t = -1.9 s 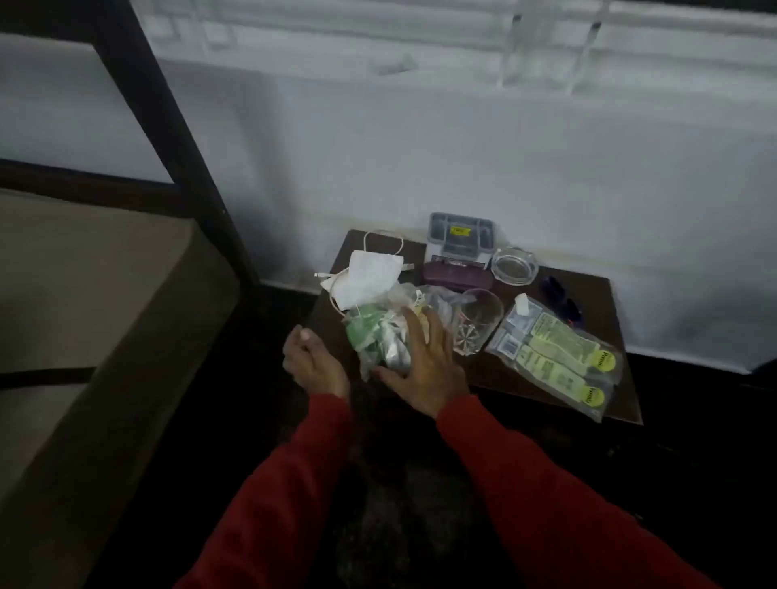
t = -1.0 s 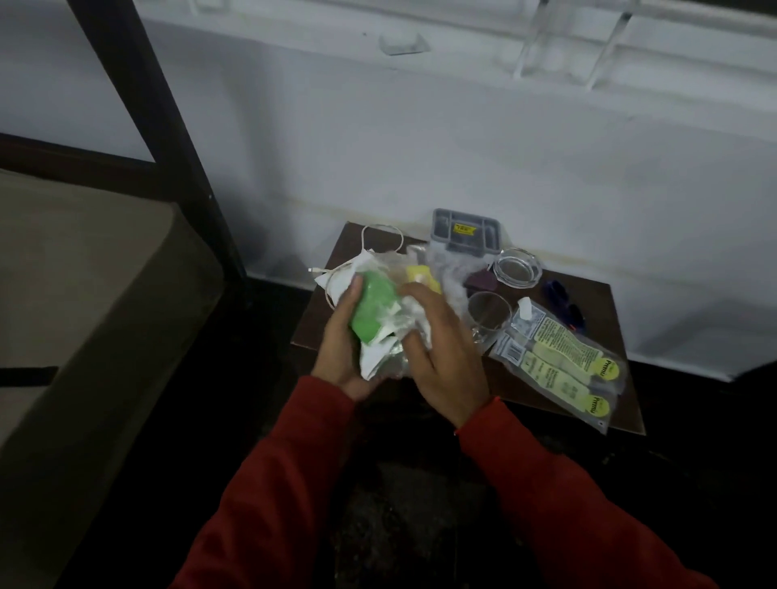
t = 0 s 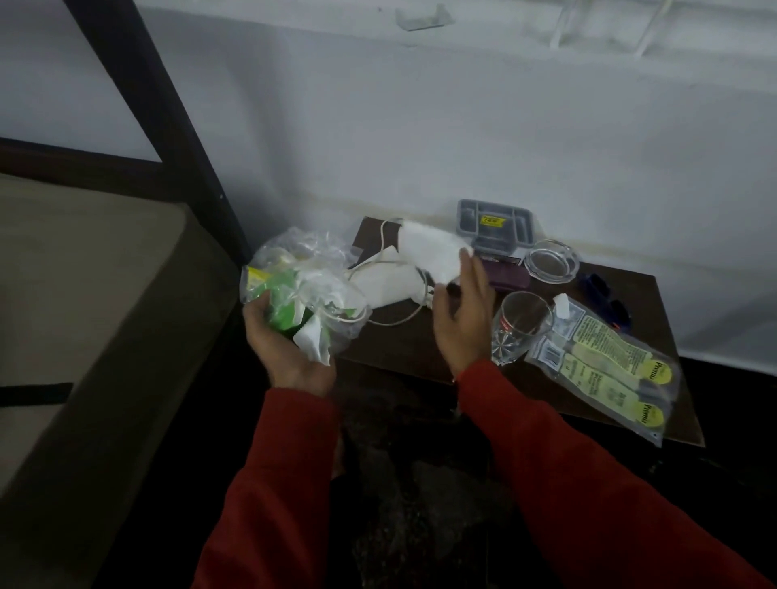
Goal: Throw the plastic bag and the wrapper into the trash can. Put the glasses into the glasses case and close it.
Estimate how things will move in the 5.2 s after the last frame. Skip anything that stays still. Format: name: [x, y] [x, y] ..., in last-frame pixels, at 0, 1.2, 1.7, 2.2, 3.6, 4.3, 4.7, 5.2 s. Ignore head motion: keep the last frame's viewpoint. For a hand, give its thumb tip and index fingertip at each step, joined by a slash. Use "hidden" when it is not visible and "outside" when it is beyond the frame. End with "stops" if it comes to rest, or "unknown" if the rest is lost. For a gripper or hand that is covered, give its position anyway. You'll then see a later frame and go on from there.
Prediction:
crumpled clear plastic bag with green contents: [303, 289] [402, 320] [454, 341] [447, 329] hidden hidden hidden hidden
clear wrapper with yellow labels: [608, 367] [608, 367] [596, 356] [585, 353] [713, 497] [652, 511] [658, 522] [658, 522]
white folded tissue: [432, 250] [457, 263] stops
left hand: [275, 288]/[293, 269] [400, 311]/[376, 280] [431, 302]/[433, 296] [429, 288]/[426, 279] outside/[747, 469] [714, 509]/[728, 486] [752, 485]/[768, 480] [607, 320]/[649, 322]
right hand: [440, 286]/[464, 253] [419, 334]/[419, 298] [607, 352]/[601, 335] [626, 376]/[625, 362] [769, 549]/[771, 507] [651, 526]/[682, 501] [776, 524]/[776, 514] [665, 332]/[666, 321]

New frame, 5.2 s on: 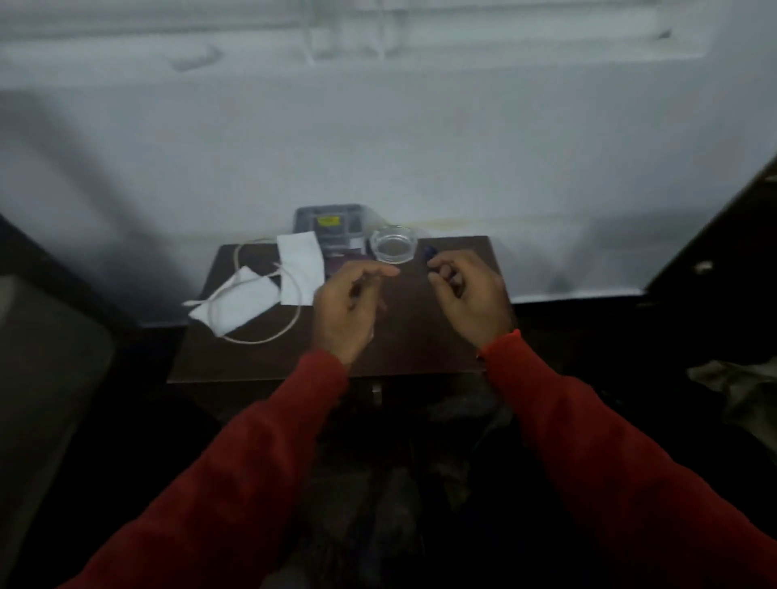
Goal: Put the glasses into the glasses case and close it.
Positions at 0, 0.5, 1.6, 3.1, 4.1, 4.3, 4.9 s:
blue glasses: [433, 256] [433, 256] [443, 265] [288, 285] [302, 325] [314, 360] hidden
purple glasses case: [344, 264] [344, 264] [344, 264] [344, 264] [359, 281] [336, 299] [299, 310]
clear drinking glass: [351, 309] [351, 309] [351, 309] [423, 283] [432, 271] stops
left hand: [372, 278]/[393, 270] [247, 295]/[246, 282] [270, 298]/[272, 286] [250, 283]/[266, 279] [269, 290]/[271, 282] [304, 280]/[316, 290] [308, 284]/[297, 283]
right hand: [439, 277]/[435, 267] [318, 242]/[324, 223] [456, 266]/[454, 263] [406, 264]/[408, 253] [353, 308]/[365, 276] [323, 326]/[335, 290] [315, 316]/[308, 293]

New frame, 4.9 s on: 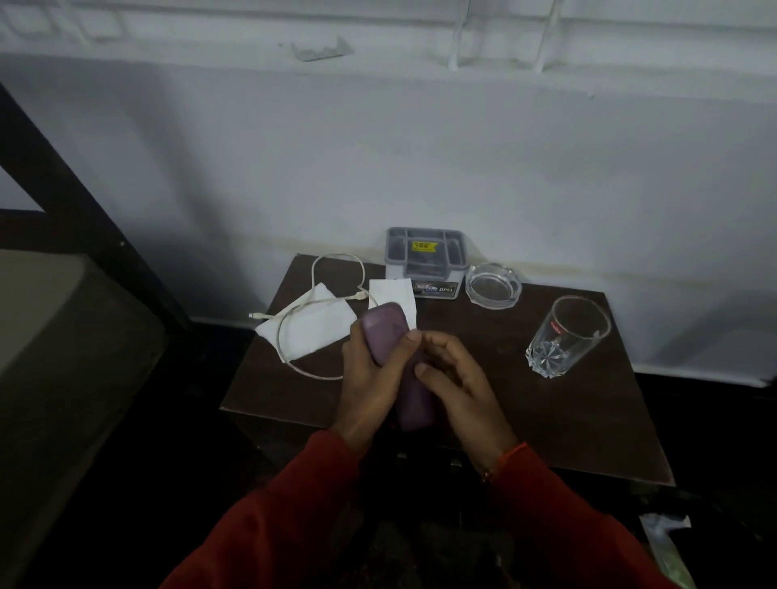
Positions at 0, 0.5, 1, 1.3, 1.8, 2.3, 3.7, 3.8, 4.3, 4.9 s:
blue glasses: hidden hidden hidden hidden [405, 386] [448, 307] hidden hidden hidden hidden
purple glasses case: [396, 358] [404, 350] [417, 354] [416, 349] [375, 322] [352, 318] [396, 341] [393, 340] [464, 313] [435, 303]
white folded tissue: [392, 295] [392, 295] [392, 295] [392, 295] [392, 295] [392, 295] [392, 295] [392, 295] [389, 314] [424, 356]
left hand: [416, 331]/[396, 323] [426, 326]/[392, 322] [393, 311]/[413, 323] [390, 310]/[403, 309] [338, 307]/[375, 302] [315, 305]/[333, 298] [385, 326]/[393, 318] [382, 322]/[392, 314] [442, 356]/[426, 328] [455, 423]/[444, 395]
right hand: [416, 371]/[411, 341] [421, 359]/[417, 331] [449, 344]/[438, 324] [455, 334]/[454, 323] [405, 374]/[398, 355] [470, 332]/[470, 312] [397, 381]/[414, 334] [402, 384]/[412, 326] [466, 344]/[482, 304] [465, 330]/[450, 296]

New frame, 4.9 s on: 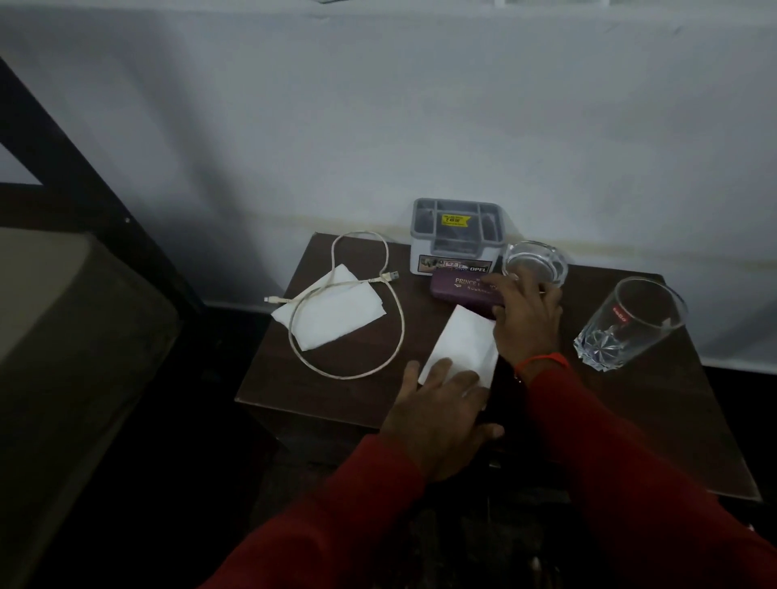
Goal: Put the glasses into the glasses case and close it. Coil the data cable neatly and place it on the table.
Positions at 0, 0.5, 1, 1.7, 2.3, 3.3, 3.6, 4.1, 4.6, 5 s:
purple glasses case: [467, 287] [449, 284] [458, 285] stops
white data cable: [346, 301] [346, 301] [341, 209] outside hidden hidden hidden hidden hidden hidden
left hand: [498, 423]/[482, 389] [428, 347]/[413, 323] [297, 211]/[298, 203] unknown
right hand: [504, 316]/[487, 278] [478, 293]/[460, 268] [436, 302]/[413, 276] unknown

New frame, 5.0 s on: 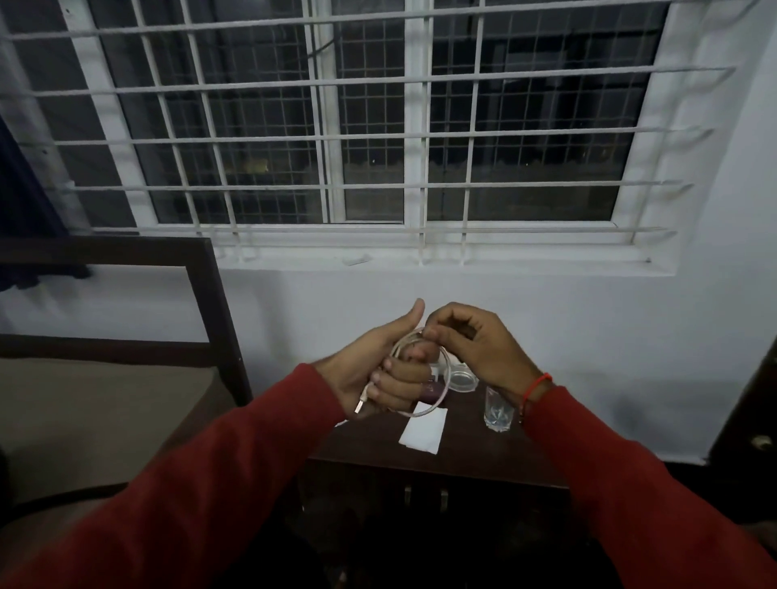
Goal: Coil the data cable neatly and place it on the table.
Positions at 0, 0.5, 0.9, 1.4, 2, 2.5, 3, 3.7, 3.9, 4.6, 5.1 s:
white data cable: [415, 372] [385, 351] [395, 385] [416, 415] [415, 435] [440, 423] [442, 417] [422, 411] [426, 416] [430, 415] [399, 394]
left hand: [427, 304]/[417, 358] [384, 297]/[400, 318] [369, 328]/[418, 394] [404, 356]/[412, 408] [401, 393]/[415, 421] [426, 416]/[440, 424] [437, 417]/[439, 419] [418, 408]/[409, 400] [419, 410]/[414, 401] [423, 402]/[427, 384] [388, 394]/[391, 384]
right hand: [422, 329]/[424, 335] [400, 389]/[391, 379] [392, 392]/[411, 368] [415, 389]/[407, 383] [410, 407]/[409, 412] [449, 390]/[441, 404] [445, 390]/[441, 400] [437, 390]/[432, 395] [437, 391]/[439, 391] [440, 398]/[437, 392] [446, 389]/[443, 390]

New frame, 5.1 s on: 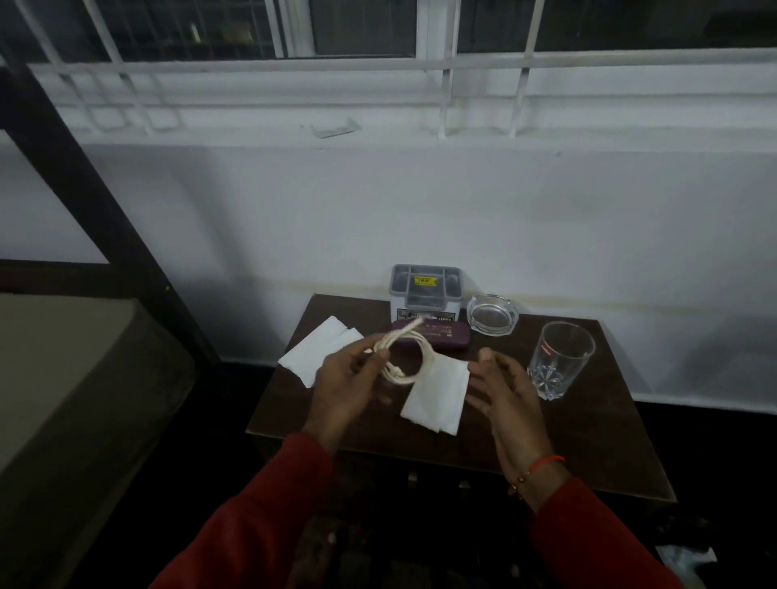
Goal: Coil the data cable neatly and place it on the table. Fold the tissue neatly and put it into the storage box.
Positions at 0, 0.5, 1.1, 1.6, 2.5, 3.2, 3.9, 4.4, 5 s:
white data cable: [402, 355] [363, 301] stops
white folded tissue: [436, 392] [436, 392] [436, 392] [436, 392] [425, 384] [421, 393] [417, 377] [385, 365] [396, 360]
white folded tissue: [318, 350] [318, 350] [318, 350] [318, 350] [344, 351] [379, 383] [353, 366] [347, 360] [347, 378]
left hand: [383, 353]/[389, 337] [351, 307]/[355, 305] [369, 320]/[368, 309] [387, 381]/[387, 365] [364, 395]/[354, 368] [375, 390]/[363, 385] [363, 381]/[350, 362] [373, 356]/[365, 352] [358, 369]/[350, 362]
right hand: [480, 352]/[475, 351] [481, 336]/[463, 339] [470, 361]/[464, 347] [453, 385]/[446, 365] [416, 417]/[423, 393] [425, 400]/[434, 388] [437, 395]/[438, 359] [398, 375]/[414, 341] [403, 360]/[395, 347]

